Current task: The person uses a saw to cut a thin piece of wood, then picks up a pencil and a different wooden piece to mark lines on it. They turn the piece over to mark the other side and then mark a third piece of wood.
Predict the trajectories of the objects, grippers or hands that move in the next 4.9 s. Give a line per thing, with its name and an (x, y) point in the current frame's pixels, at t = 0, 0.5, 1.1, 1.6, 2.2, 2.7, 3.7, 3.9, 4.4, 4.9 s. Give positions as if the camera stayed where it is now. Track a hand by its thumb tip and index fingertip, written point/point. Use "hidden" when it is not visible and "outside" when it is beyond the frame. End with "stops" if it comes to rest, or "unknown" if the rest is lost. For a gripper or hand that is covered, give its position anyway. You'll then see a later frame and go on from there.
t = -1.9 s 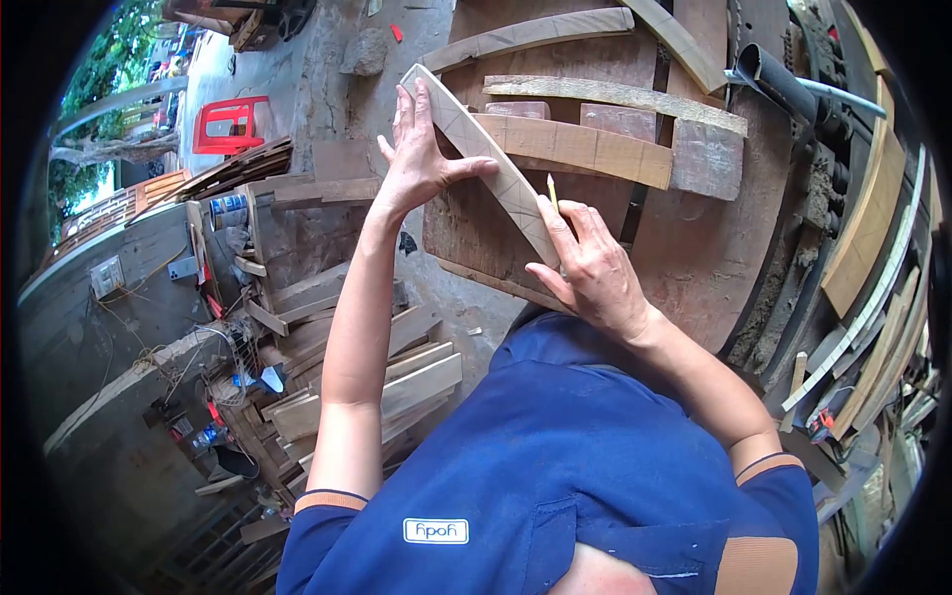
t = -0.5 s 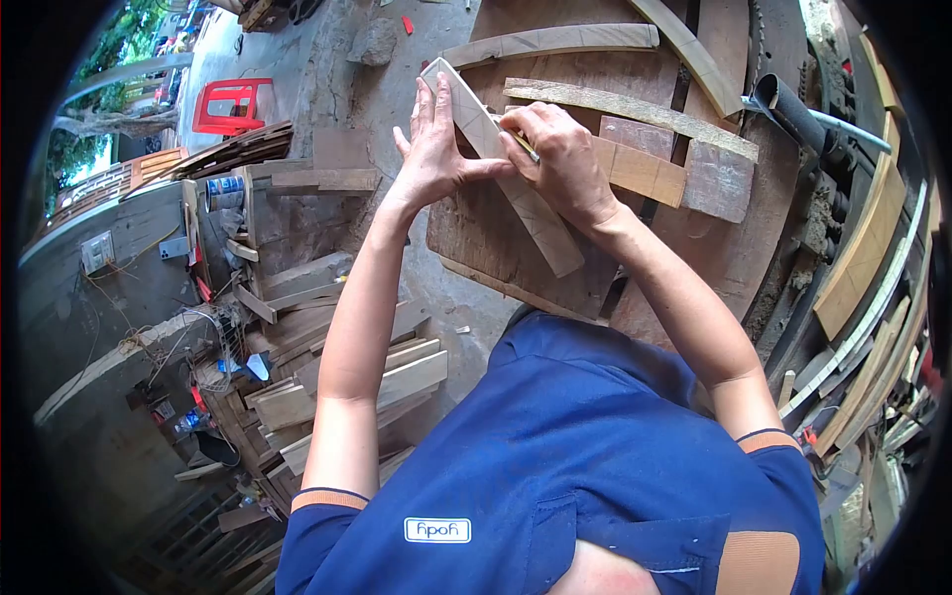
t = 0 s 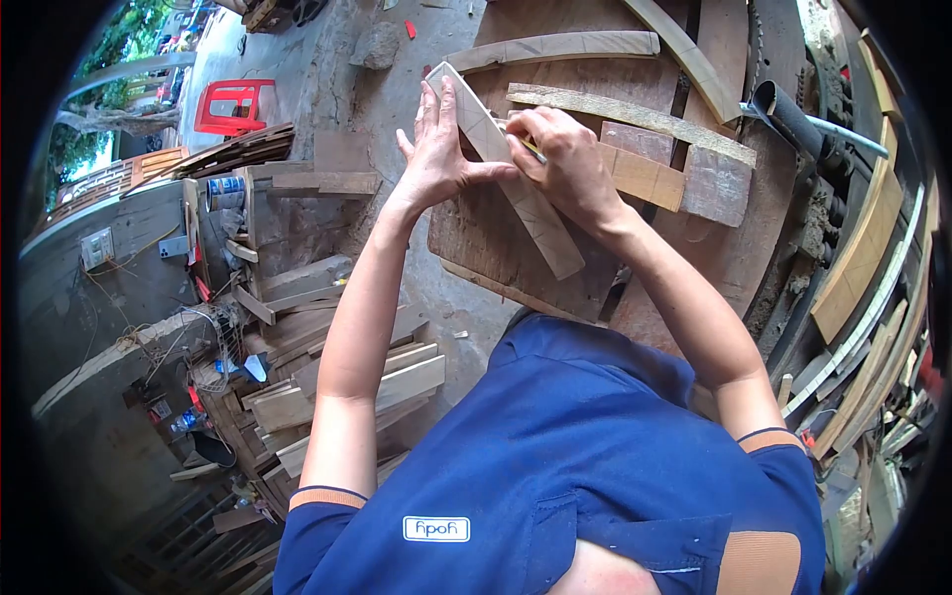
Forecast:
pale curved wooden slat with pencil marks: hidden (506, 164) (505, 166) (507, 169) (524, 191) (538, 216) (514, 166) stops
yellow striped pencil: (531, 149) (531, 149) (572, 210) (559, 221) (603, 148) (665, 129) (638, 97) stops
right hand: (513, 142)/(520, 135) (516, 144)/(521, 135) (557, 206)/(562, 198) (534, 252)/(554, 199) (620, 214)/(602, 165) (660, 183)/(658, 133) (622, 119)/(623, 89) stops

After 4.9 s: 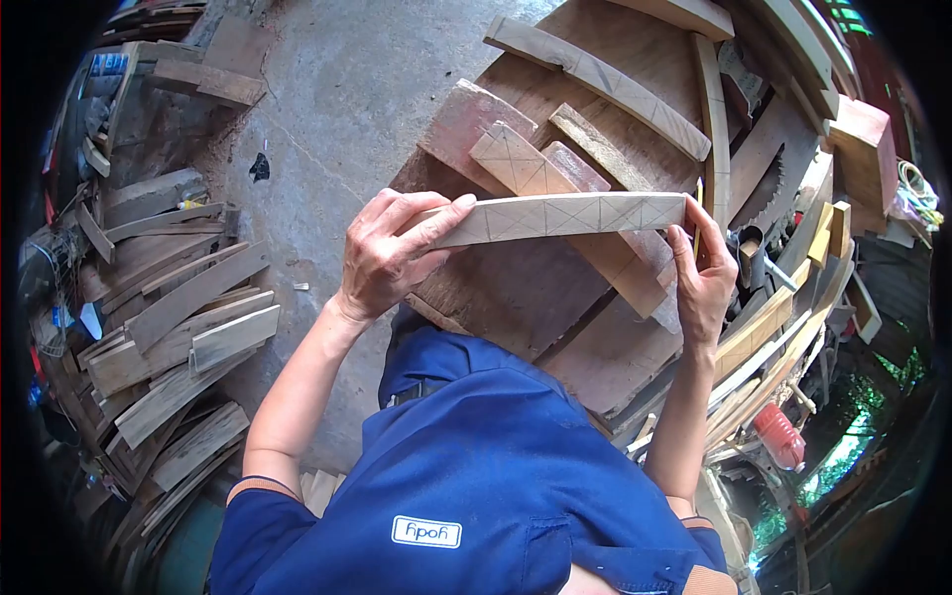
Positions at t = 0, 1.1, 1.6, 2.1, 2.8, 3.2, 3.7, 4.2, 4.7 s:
pale curved wooden slat with pencil marks: (546, 214) (543, 214) (538, 216) (540, 217) (540, 216) (549, 215) (564, 302) (581, 297) (586, 285)
yellow striped pencil: (699, 216) (683, 195) (569, 183) (594, 185) (582, 181) (708, 195) (674, 330) (626, 368) (620, 361)
left hand: (443, 252)/(471, 204) (439, 254)/(480, 216) (445, 254)/(485, 217) (446, 257)/(483, 218) (445, 251)/(481, 215) (445, 251)/(481, 215) (480, 291)/(523, 270) (522, 240)/(574, 206) (566, 228)/(553, 136)
right hand: (673, 230)/(684, 198) (663, 180)/(638, 167) (538, 176)/(546, 175) (566, 176)/(573, 178) (547, 175)/(561, 179) (666, 170)/(664, 159) (639, 357)/(662, 326) (589, 373)/(627, 360) (585, 364)/(625, 352)

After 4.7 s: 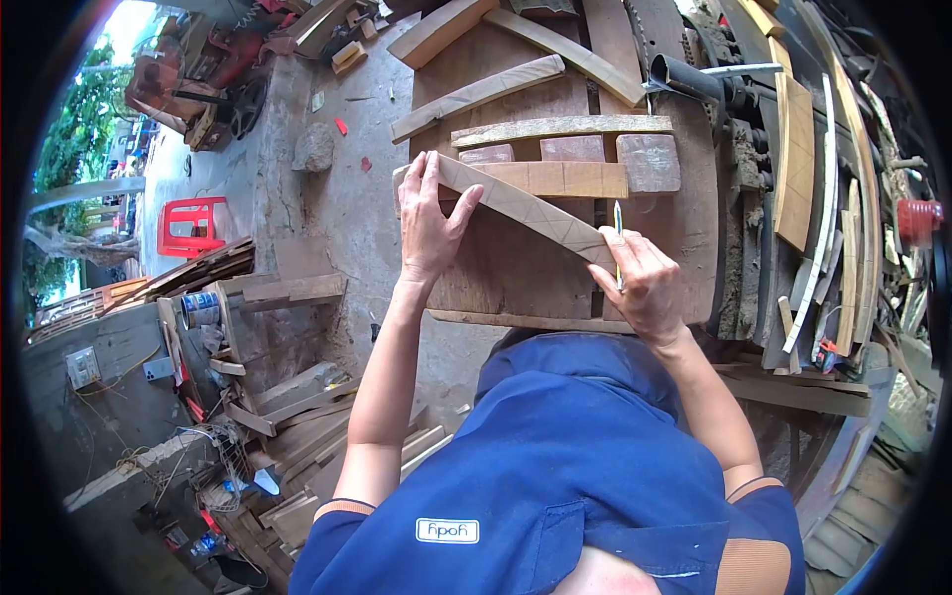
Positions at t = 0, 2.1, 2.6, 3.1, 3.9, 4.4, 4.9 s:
yellow striped pencil: (619, 241) (602, 232) (599, 233) (598, 233) (597, 232) (598, 230) (569, 167)
right hand: (597, 268)/(609, 228) (580, 269)/(589, 221) (577, 270)/(587, 221) (577, 272)/(586, 222) (577, 271)/(588, 222) (579, 270)/(589, 220) (555, 160)/(542, 154)

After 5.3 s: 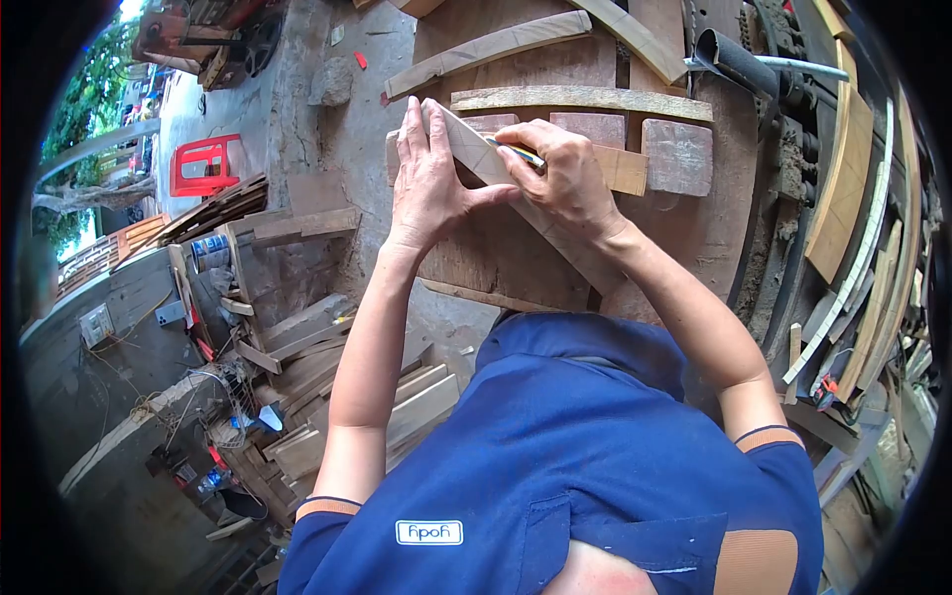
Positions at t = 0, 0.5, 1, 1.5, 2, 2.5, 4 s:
pale curved wooden slat with pencil marks: (523, 195) (522, 195) (521, 194) (522, 195) (513, 222) (513, 170) (514, 166)
yellow striped pencil: (516, 152) (513, 148) (508, 141) (599, 212) (590, 198) (587, 94) (584, 83)
right hand: (506, 154)/(502, 137) (502, 149)/(500, 139) (501, 145)/(498, 131) (567, 227)/(580, 200) (605, 261)/(588, 213) (614, 146)/(585, 109) (609, 136)/(570, 95)

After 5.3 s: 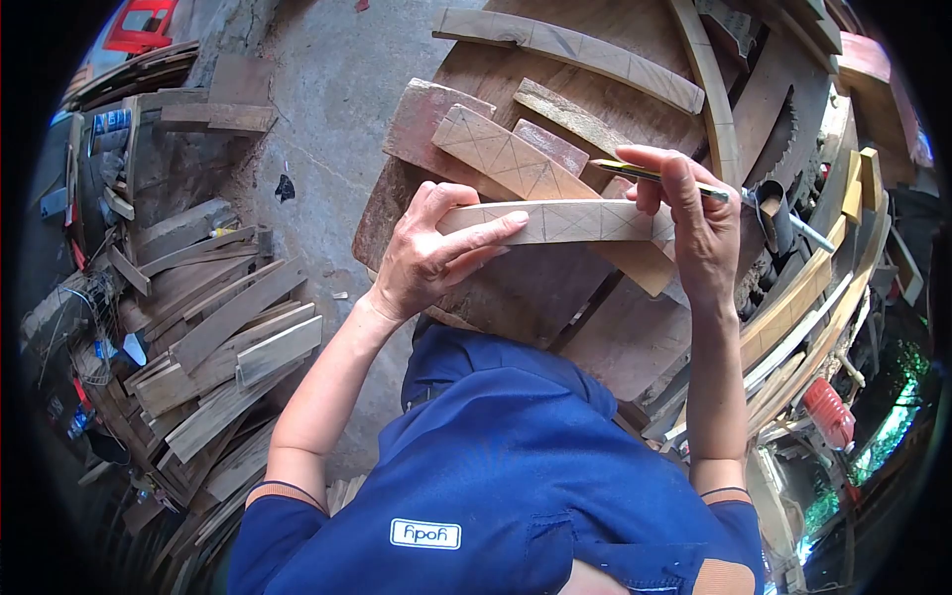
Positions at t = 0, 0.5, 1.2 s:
yellow striped pencil: (657, 177) (579, 188) (636, 184)
right hand: (664, 163)/(623, 152) (553, 182)/(559, 184) (611, 174)/(618, 183)

